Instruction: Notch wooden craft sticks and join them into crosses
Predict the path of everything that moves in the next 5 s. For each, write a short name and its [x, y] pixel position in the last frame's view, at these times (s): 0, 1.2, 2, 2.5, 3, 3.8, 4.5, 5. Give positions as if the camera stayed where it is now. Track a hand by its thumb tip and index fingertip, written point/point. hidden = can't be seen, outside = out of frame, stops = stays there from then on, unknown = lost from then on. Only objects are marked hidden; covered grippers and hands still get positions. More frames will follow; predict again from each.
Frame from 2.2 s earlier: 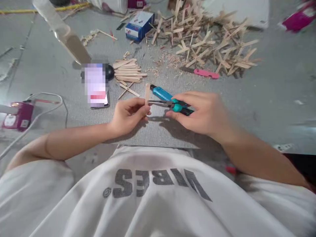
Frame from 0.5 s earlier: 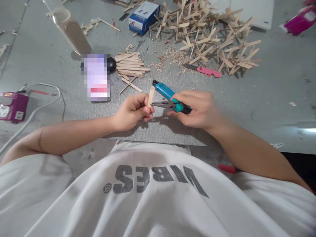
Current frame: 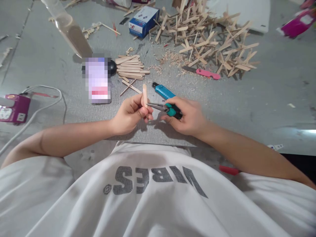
teal-handled needle-nose pliers: [167, 109] [171, 107] [171, 108] [167, 114] [173, 109] [170, 106] [170, 105] [170, 102]
wooden craft stick: [146, 102] [150, 96] [150, 96] [148, 102] [144, 93] [150, 94] [150, 94] [140, 89]
left hand: [157, 113]/[143, 112] [160, 104]/[144, 107] [152, 102]/[145, 108] [150, 104]/[146, 109] [151, 96]/[142, 103] [154, 99]/[147, 104] [153, 100]/[148, 104] [145, 92]/[139, 97]
right hand: [157, 116]/[162, 110] [160, 114]/[162, 108] [159, 116]/[163, 112] [165, 122]/[167, 125] [173, 111]/[167, 120] [159, 113]/[162, 110] [159, 112]/[163, 110] [164, 106]/[167, 98]

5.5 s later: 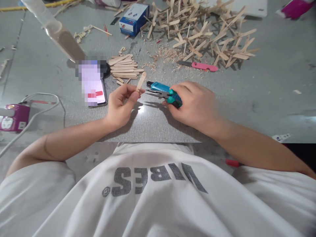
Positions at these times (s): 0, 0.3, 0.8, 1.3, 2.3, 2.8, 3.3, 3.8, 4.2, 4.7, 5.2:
wooden craft stick: [138, 90] [140, 90] [143, 93] [144, 93] [144, 93] [144, 94] [144, 94] [143, 99] [144, 96] [143, 93] [143, 94]
left hand: [140, 91]/[138, 94] [145, 93]/[141, 97] [148, 97]/[143, 101] [149, 98]/[144, 101] [154, 98]/[142, 101] [149, 98]/[143, 102] [147, 99]/[142, 103] [148, 99]/[140, 106] [152, 100]/[141, 106] [145, 98]/[141, 102] [147, 98]/[141, 102]
right hand: [163, 102]/[166, 92] [160, 105]/[163, 98] [158, 109]/[162, 103] [157, 109]/[162, 104] [157, 109]/[160, 105] [157, 110]/[159, 105] [157, 110]/[160, 105] [160, 109]/[161, 103] [159, 108]/[162, 101] [158, 109]/[161, 105] [158, 110]/[161, 105]

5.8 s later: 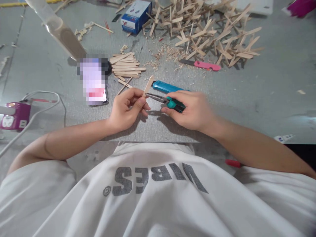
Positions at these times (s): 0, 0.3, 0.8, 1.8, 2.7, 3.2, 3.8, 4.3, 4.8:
teal-handled needle-nose pliers: [168, 102] [167, 101] [167, 102] [167, 100] [165, 103] [165, 112] [168, 96] [168, 98] [166, 100]
left hand: [149, 97]/[143, 101] [150, 97]/[142, 101] [152, 97]/[141, 102] [150, 99]/[139, 100] [148, 96]/[141, 91] [146, 100]/[139, 91] [146, 96]/[139, 85] [149, 98]/[141, 89] [150, 100]/[142, 91]
right hand: [158, 109]/[161, 105] [158, 109]/[163, 107] [159, 108]/[166, 109] [159, 107]/[162, 105] [153, 114]/[167, 113] [162, 119]/[164, 120] [158, 104]/[162, 99] [158, 106]/[163, 102] [156, 107]/[163, 104]

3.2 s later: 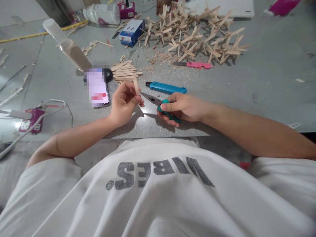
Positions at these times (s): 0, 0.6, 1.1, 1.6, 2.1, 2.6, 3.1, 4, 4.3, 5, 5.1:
teal-handled needle-nose pliers: [161, 106] [165, 95] [164, 96] [163, 98] [163, 98] [163, 98] [163, 98] [166, 94] [165, 96] [166, 98] [166, 100]
wooden craft stick: [138, 94] [140, 89] [141, 90] [141, 91] [141, 92] [141, 92] [141, 92] [142, 88] [142, 88] stops
right hand: [156, 110]/[162, 116] [156, 103]/[160, 98] [156, 104]/[161, 101] [154, 105]/[161, 102] [154, 106]/[160, 104] unknown

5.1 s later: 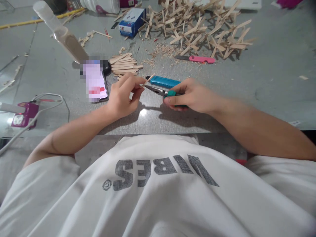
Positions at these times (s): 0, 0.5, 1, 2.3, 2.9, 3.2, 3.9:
teal-handled needle-nose pliers: [167, 95] [166, 97] [166, 94] [167, 91] [166, 92] [166, 91] [171, 85]
wooden craft stick: [143, 84] [142, 85] [137, 77] [140, 80] [135, 74] [135, 76] [133, 75]
left hand: [144, 92]/[144, 86] [145, 89]/[143, 89] [142, 77]/[136, 80] [145, 79]/[135, 83] [137, 72]/[131, 77] [139, 70]/[127, 77] [133, 67]/[127, 78]
right hand: [156, 103]/[170, 107] [151, 104]/[170, 110] [153, 104]/[169, 106] [161, 99]/[164, 93] [162, 99]/[165, 91] [161, 100]/[165, 93] [164, 92]/[168, 92]

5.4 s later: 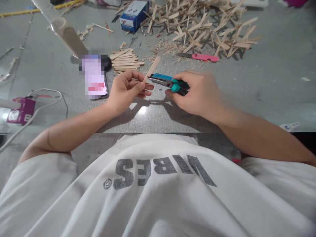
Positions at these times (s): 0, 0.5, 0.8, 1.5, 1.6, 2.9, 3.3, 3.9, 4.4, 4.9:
wooden craft stick: [146, 78] [146, 78] [147, 78] [147, 78] [147, 79] [144, 79] [145, 80] [145, 83] [147, 87] [149, 93]
left hand: [150, 81]/[139, 81] [149, 83]/[140, 82] [148, 83]/[141, 82] [148, 84]/[146, 83] [148, 85]/[146, 84] [147, 79]/[138, 83] [148, 82]/[140, 84] [147, 82]/[137, 84] [149, 89]/[138, 87] [146, 89]/[137, 89]

